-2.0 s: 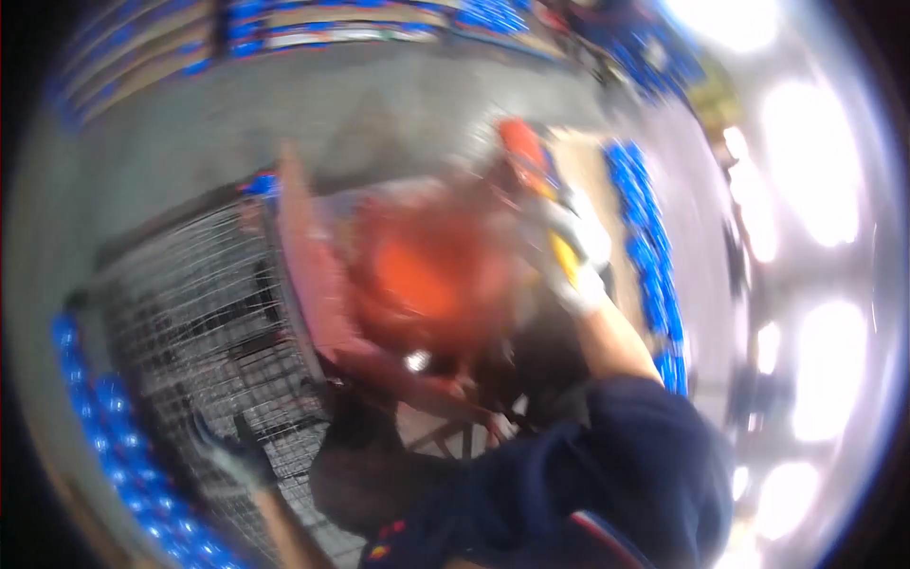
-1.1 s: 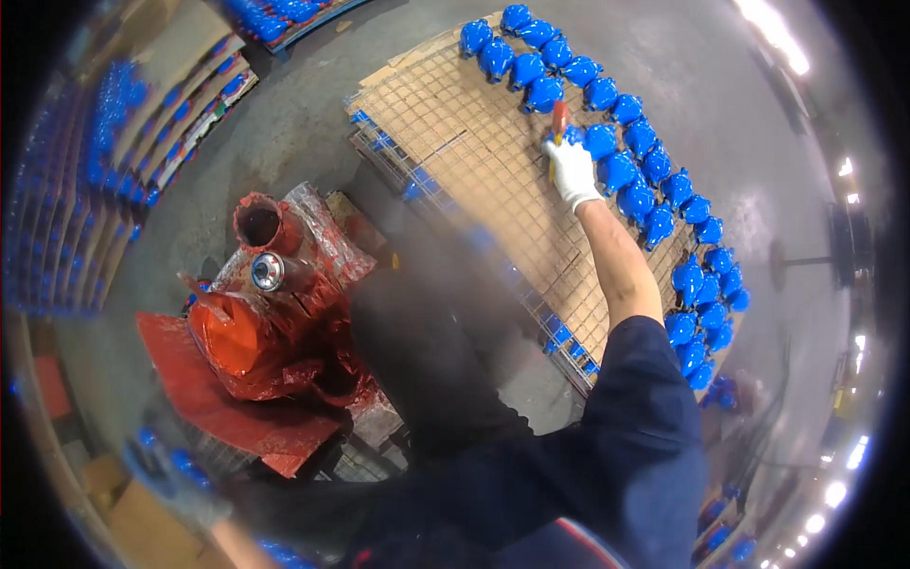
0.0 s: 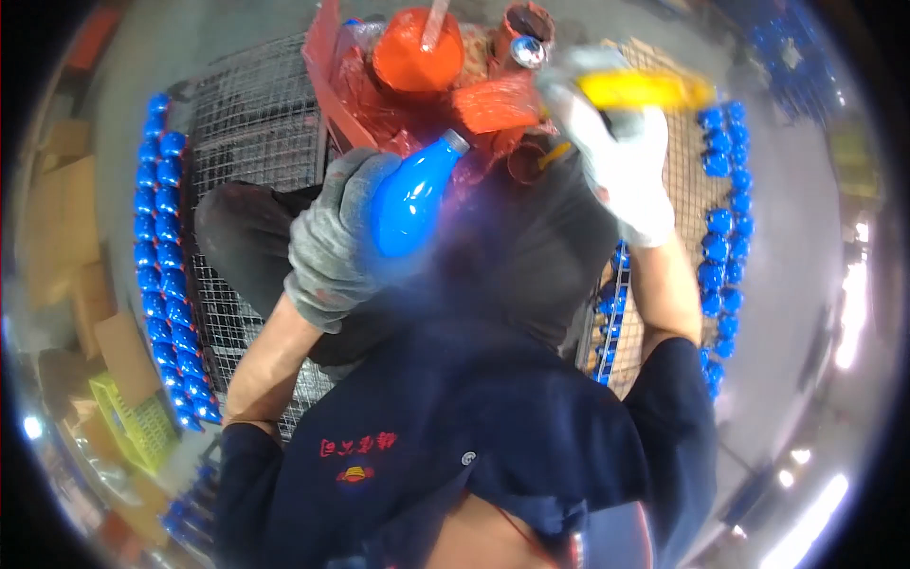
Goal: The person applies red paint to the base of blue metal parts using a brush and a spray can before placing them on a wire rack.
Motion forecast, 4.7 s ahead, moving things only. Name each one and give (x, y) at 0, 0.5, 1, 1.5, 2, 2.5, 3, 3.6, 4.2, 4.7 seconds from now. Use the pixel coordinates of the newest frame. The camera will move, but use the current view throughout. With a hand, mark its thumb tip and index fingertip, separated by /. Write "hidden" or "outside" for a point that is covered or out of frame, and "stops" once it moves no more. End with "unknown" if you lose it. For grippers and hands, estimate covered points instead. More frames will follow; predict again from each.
paint brush with yellow handle: (576, 94) (490, 103) (525, 126) (527, 71) (466, 91) (501, 56) (521, 30) (511, 140) (541, 102) (478, 24)
blue metal valve housing: (405, 203) (415, 229) (362, 203) (282, 103) (244, 51) (367, 68) (448, 156) (369, 97) (309, 84) (434, 161)
left hand: (419, 232)/(390, 155) (410, 245)/(408, 177) (299, 184)/(412, 170) (252, 123)/(309, 91) (197, 77)/(252, 21) (389, 100)/(328, 42) (417, 171)/(447, 146) (400, 124)/(369, 67) (270, 67)/(351, 59) (442, 194)/(433, 102)
right hand: (548, 100)/(540, 69) (461, 124)/(493, 125) (514, 159)/(521, 137) (517, 85)/(513, 68) (469, 91)/(457, 90) (489, 64)/(484, 48) (499, 4)/(508, 28) (464, 155)/(481, 129) (520, 132)/(517, 106) outside/(470, 6)

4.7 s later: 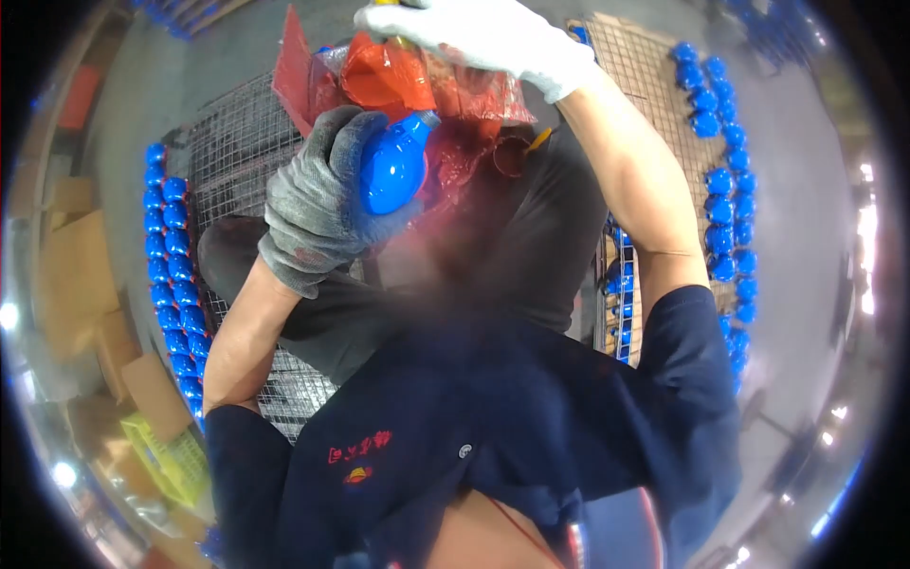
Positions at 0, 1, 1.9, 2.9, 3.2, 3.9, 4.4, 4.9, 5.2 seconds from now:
paint brush with yellow handle: (397, 36) (505, 60) (440, 61) (440, 68) (442, 51) (378, 43) (658, 136) (702, 272) (731, 275)
blue metal valve housing: (392, 168) (343, 116) (378, 129) (223, 121) (215, 149) (175, 172) hidden hidden hidden
blue metal valve housing: (722, 269) (722, 269) (722, 269) (722, 269) (722, 269) (722, 269) (722, 269) (722, 269) (704, 262)
left hand: (410, 198)/(381, 114) (298, 110)/(337, 87) (409, 160)/(345, 99) (170, 130)/(206, 107) (199, 138)/(201, 145) (186, 163)/(165, 170) (234, 243)/(219, 231) (182, 139)/(168, 125) (360, 61)/(346, 41)
right hand: (364, 4)/(390, 21) (495, 67)/(495, 51) (406, 83)/(414, 62) (438, 80)/(428, 67) (439, 65)/(431, 51) (377, 45)/(367, 43) (631, 147)/(629, 126) (691, 282)/(692, 272) (712, 272)/(719, 268)

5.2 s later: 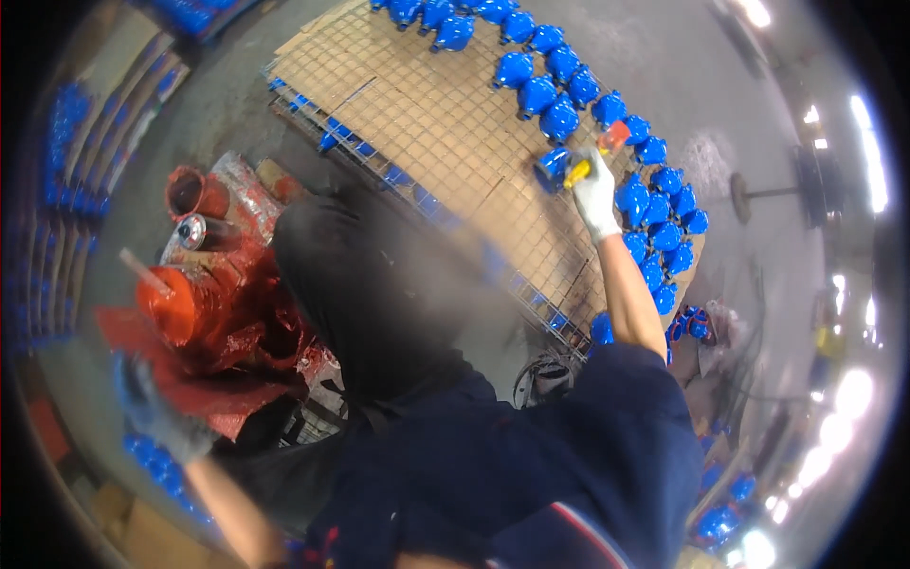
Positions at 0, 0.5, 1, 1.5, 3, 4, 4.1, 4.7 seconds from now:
paint brush with yellow handle: (596, 156) (171, 267) (160, 365) (160, 402) (209, 289) (131, 393) (130, 398) (192, 445)
blue metal valve housing: (557, 168) (249, 389) (220, 438) (237, 448) (119, 451) (205, 428) (205, 430) (162, 446)
left hand: (140, 361)/(126, 348) (196, 403)/(260, 329) (254, 435)/(191, 432) (257, 448)/(206, 436) (127, 476)/(107, 431) (226, 426)/(195, 437) (224, 425)/(191, 437) (161, 463)/(148, 407)
right hand: (572, 172)/(575, 163) (175, 303)/(179, 263) (160, 381)/(149, 360) (159, 425)/(168, 395) (212, 290)/(206, 298) (115, 412)/(125, 383) (116, 417)/(126, 388) (200, 447)/(176, 460)

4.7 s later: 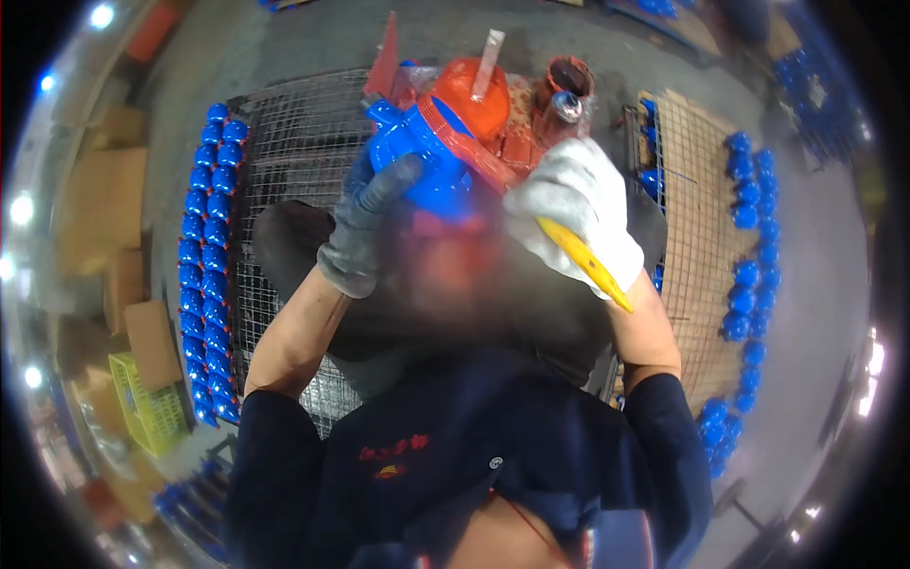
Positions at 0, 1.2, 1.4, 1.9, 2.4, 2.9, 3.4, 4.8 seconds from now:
paint brush with yellow handle: (535, 213) (499, 109) (521, 105) (504, 135) (606, 78) (620, 61) (481, 22) (734, 395)
blue metal valve housing: (424, 156) (450, 215) (437, 215) (385, 160) (291, 115) (275, 118) (234, 131) hidden
left hand: (415, 162)/(428, 120) (469, 254)/(455, 171) (455, 235)/(444, 169) (380, 139)/(430, 124) (240, 117)/(293, 90) (280, 108)/(253, 114) (248, 123)/(228, 119) (581, 154)/(584, 134)
right hand: (498, 218)/(513, 198) (477, 95)/(497, 109) (488, 121)/(494, 106) (497, 135)/(492, 123) (602, 83)/(589, 71) (588, 53)/(629, 75) (466, 41)/(479, 18) (708, 386)/(718, 393)

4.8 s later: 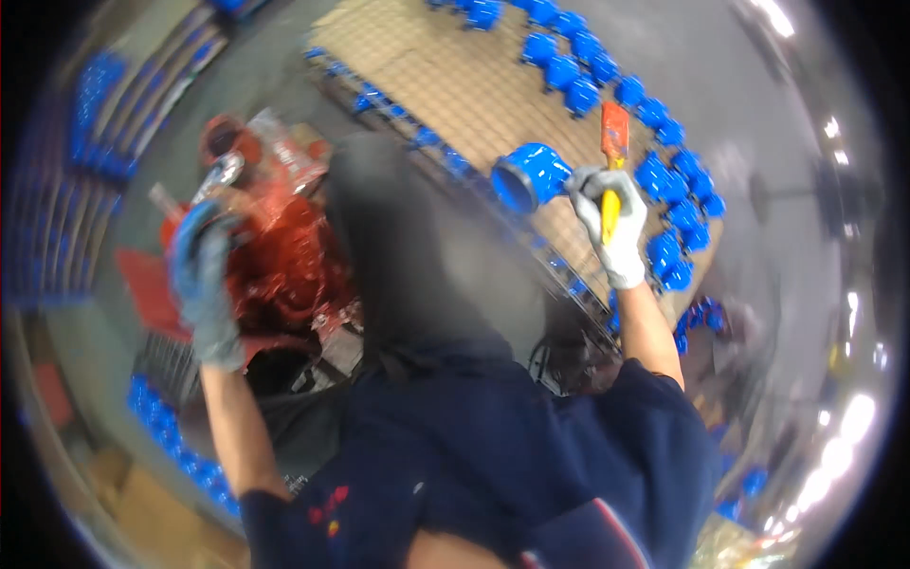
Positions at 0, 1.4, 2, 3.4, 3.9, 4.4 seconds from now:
paint brush with yellow handle: (613, 174) (181, 325) (205, 299) (205, 241) (136, 286) (156, 316)
blue metal valve housing: (530, 178) (265, 379) (235, 388) (146, 329) (217, 340) (198, 343)
left hand: (210, 235)/(208, 210) (280, 384)/(228, 366) (203, 412)/(233, 355) (151, 339)/(135, 323) (244, 346)/(190, 347) (234, 343)/(167, 343)
right hand: (574, 197)/(591, 193) (176, 347)/(192, 318) (219, 314)/(201, 311) (213, 245)/(201, 252) (110, 292)/(129, 271) (160, 349)/(154, 328)

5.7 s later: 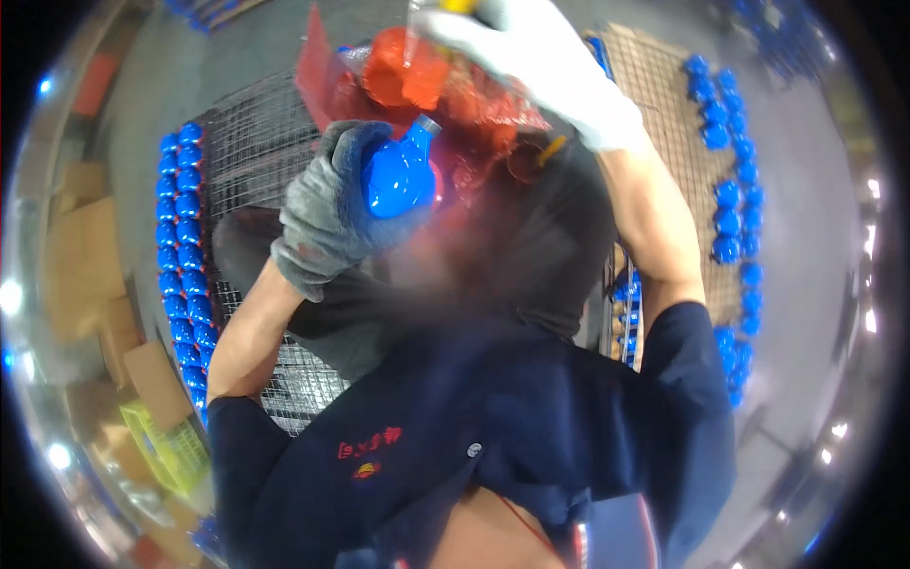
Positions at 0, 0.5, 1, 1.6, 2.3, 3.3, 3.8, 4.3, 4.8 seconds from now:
paint brush with yellow handle: (444, 31) (447, 64) (441, 102) (561, 18) (546, 0) (595, 71) (685, 387) (718, 377) (725, 144)
blue metal valve housing: (400, 175) (386, 196) (319, 147) (203, 118) (191, 116) hidden hidden hidden hidden
blue metal valve housing: hidden hidden hidden hidden hidden hidden (691, 394) (694, 373) (610, 186)
left hand: (419, 207)/(383, 127) (390, 192)/(389, 155) (329, 136)/(354, 109) (179, 129)/(206, 104) (202, 109)/(182, 121) (264, 265)/(232, 257) (262, 125)/(221, 98) (489, 117)/(481, 68) (546, 217)/(585, 109)
right hand: (426, 18)/(441, 23) (424, 88)/(425, 73) (430, 103)/(424, 92) (542, 14)/(534, 16) (531, 11)/(544, 16) (575, 95)/(566, 67) (669, 386)/(675, 381) (704, 362)/(716, 363) (656, 181)/(693, 151)

